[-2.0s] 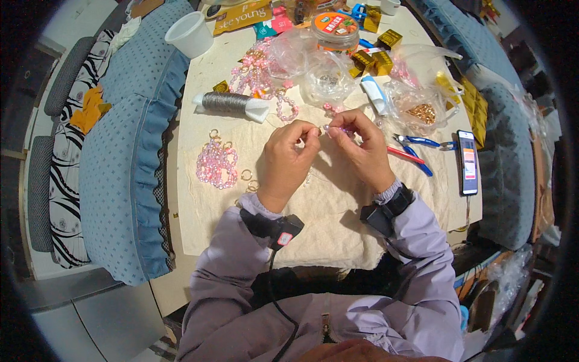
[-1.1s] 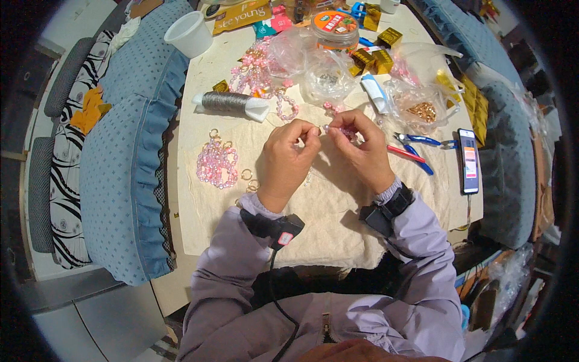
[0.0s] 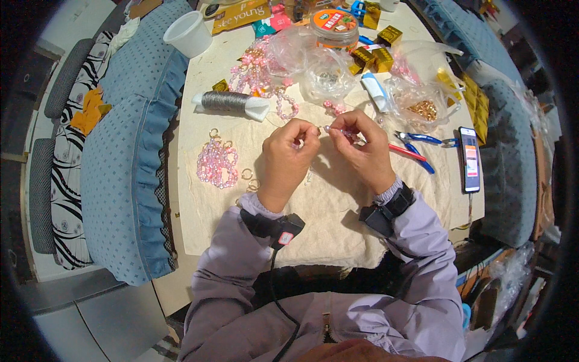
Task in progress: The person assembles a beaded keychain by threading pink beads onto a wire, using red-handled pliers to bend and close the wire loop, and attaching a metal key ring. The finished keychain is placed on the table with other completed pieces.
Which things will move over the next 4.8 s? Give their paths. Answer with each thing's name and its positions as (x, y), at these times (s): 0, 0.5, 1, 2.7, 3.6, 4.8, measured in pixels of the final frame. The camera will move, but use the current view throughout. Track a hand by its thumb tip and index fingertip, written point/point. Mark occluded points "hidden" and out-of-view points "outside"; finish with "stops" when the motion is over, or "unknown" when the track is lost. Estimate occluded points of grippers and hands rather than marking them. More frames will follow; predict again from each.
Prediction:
pink beaded loop: (347, 136) (349, 137) (321, 136) (309, 166) (308, 169) (315, 163)
red-handled pliers: (402, 151) (402, 151) (402, 151) (402, 151) (384, 154) (359, 156)
left hand: (311, 129)/(311, 132) (314, 128)/(315, 131) (315, 125)/(321, 131) (318, 132)/(324, 136) (317, 132)/(323, 137) (325, 140)/(330, 133)
right hand: (333, 135)/(338, 126) (332, 133)/(333, 124) (334, 131)/(333, 125) (329, 136)/(334, 124) (393, 167)/(403, 138) (364, 174)/(369, 143)

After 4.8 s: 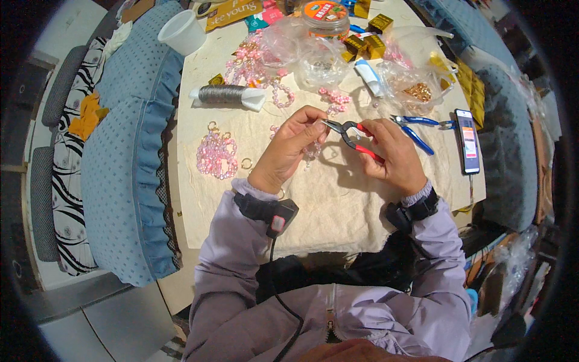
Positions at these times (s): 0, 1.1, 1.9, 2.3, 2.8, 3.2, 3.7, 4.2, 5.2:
pink beaded loop: (313, 148) (310, 145) (315, 144) (317, 129) (342, 135) (341, 138) (337, 144) (336, 142) (314, 135)
red-handled pliers: (356, 137) (361, 134) (359, 135) (366, 128) (390, 123) (390, 123) (390, 123) (390, 123) (356, 132)
gold key ring: hidden hidden hidden hidden (323, 122) (319, 118) (314, 113) (320, 109) (319, 98)
left hand: (322, 125)/(327, 118) (322, 121)/(325, 117) (323, 120)/(328, 120) (312, 111)/(323, 111) (314, 116)/(325, 114) (310, 111)/(317, 115) (306, 107)/(310, 114) (304, 111)/(315, 105) (317, 115)/(323, 96)
right hand: (363, 157)/(365, 126) (359, 151)/(366, 115) (361, 150)/(363, 124) (370, 140)/(375, 112) (343, 130)/(341, 126) (344, 126)/(342, 125) (339, 129)/(332, 129) (340, 126)/(332, 128) (379, 139)/(382, 117)

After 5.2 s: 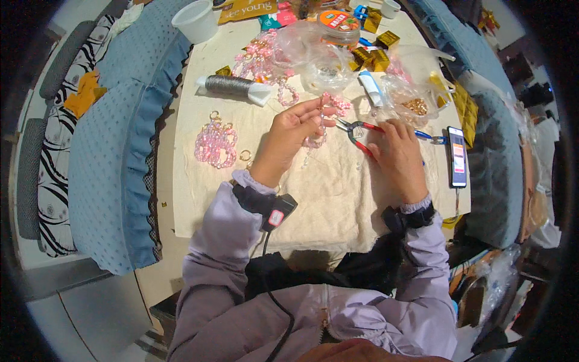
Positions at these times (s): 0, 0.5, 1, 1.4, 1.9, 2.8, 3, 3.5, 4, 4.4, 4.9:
red-handled pliers: (360, 133) (359, 134) (349, 146) (337, 150) (335, 147) (343, 141) (341, 140) (341, 144) (338, 150) stops
gold key ring: (324, 100) (321, 99) (314, 100) (313, 100) (315, 100) (306, 108) (303, 111) (302, 115) hidden hidden hidden
left hand: (321, 116)/(327, 99) (316, 112)/(321, 97) (310, 105)/(317, 98) (309, 104)/(318, 97) (310, 105)/(319, 98) (313, 113)/(310, 97) (311, 112)/(307, 97) (299, 107)/(302, 100) (302, 114)/(301, 110) (307, 117)/(304, 111) (310, 123)/(312, 114)
right hand: (375, 145)/(380, 126) (376, 156)/(385, 126) (374, 160)/(355, 149) (363, 165)/(342, 159) (361, 157)/(339, 157) (359, 149)/(328, 156) (359, 150)/(329, 157) (349, 162)/(338, 158) (349, 168)/(340, 159) (351, 168)/(345, 161) (357, 166)/(346, 162)

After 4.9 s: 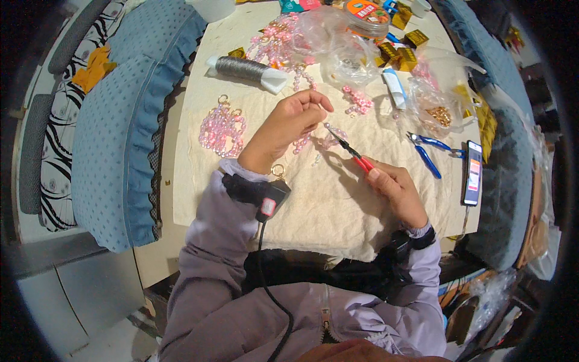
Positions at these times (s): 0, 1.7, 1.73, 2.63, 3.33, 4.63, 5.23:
pink beaded loop: (333, 137) (343, 144) (343, 144) (340, 131) (343, 137) (329, 127) (330, 128)
red-handled pliers: (356, 155) (364, 162) (364, 162) (393, 144) (360, 116) (363, 138) (358, 147)
left hand: (326, 118)/(329, 108) (328, 138)/(335, 132) (328, 138)/(335, 132) (331, 122)/(330, 119) (332, 117)/(326, 120) (321, 105)/(310, 113) (327, 109)/(318, 110)
right hand: (371, 171)/(360, 164) (381, 177)/(367, 170) (381, 177)/(367, 170) (399, 170)/(377, 148) (353, 143)/(352, 127) (365, 164)/(361, 137) (365, 170)/(355, 155)

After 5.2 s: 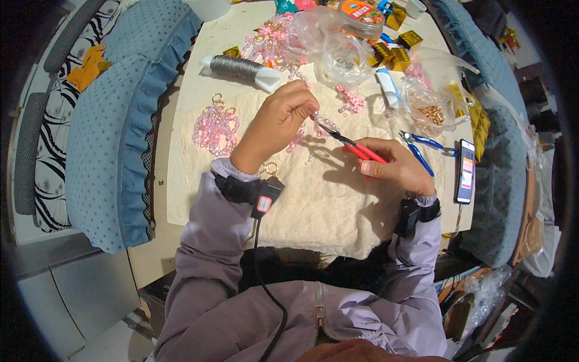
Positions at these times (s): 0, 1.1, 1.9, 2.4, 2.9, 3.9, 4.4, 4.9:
pink beaded loop: (324, 127) (330, 127) (335, 144) (348, 152) (347, 147) (332, 138) (320, 145) (326, 152)
red-handled pliers: (351, 145) (350, 137) (362, 154) (370, 168) (369, 164) (350, 105) (356, 103) (354, 101)
gold key ring: hidden (308, 112) hidden hidden hidden hidden hidden (341, 120)
left hand: (320, 107)/(311, 109) (319, 121)/(323, 117) (330, 136)/(334, 130) (335, 152)/(339, 148) (334, 146)/(337, 139) (326, 108)/(326, 100) (331, 113)/(328, 98) (337, 116)/(332, 103)
right hand: (358, 168)/(348, 153) (372, 152)/(343, 155) (378, 167)/(355, 169) (385, 186)/(365, 185) (382, 187)/(365, 180) (339, 135)/(334, 121) (342, 129)/(342, 106) (341, 127)/(342, 104)

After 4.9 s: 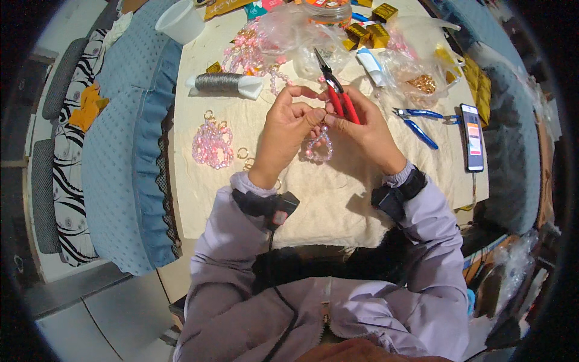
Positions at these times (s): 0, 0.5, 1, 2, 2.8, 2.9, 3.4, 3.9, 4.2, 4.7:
pink beaded loop: (318, 146) (316, 132) (313, 134) (319, 131) (307, 123) (304, 122) (301, 113) (286, 125) stops
red-handled pliers: (336, 89) (352, 77) (355, 77) (355, 78) (352, 84) (345, 89) (339, 89) (329, 102) (324, 111) (324, 111)
gold key ring: (327, 111) (334, 102) (336, 103) (336, 101) (315, 92) (309, 92) (299, 84) (285, 82) (278, 76) (285, 79)
left hand: (321, 107)/(315, 96) (320, 117)/(321, 97) (318, 115)/(322, 102) (323, 124)/(323, 117) (305, 101)/(307, 102) (302, 99)/(302, 99) (298, 98)/(304, 87) (290, 93)/(293, 89) (282, 88)/(286, 78) (284, 96)/(294, 80)
right hand: (328, 118)/(325, 94) (339, 103)/(339, 86) (342, 103)/(340, 88) (342, 102)/(343, 85) (344, 106)/(345, 80) (340, 112)/(339, 85) (331, 114)/(335, 90) (327, 127)/(322, 110) (329, 131)/(320, 127) (332, 130)/(320, 129)

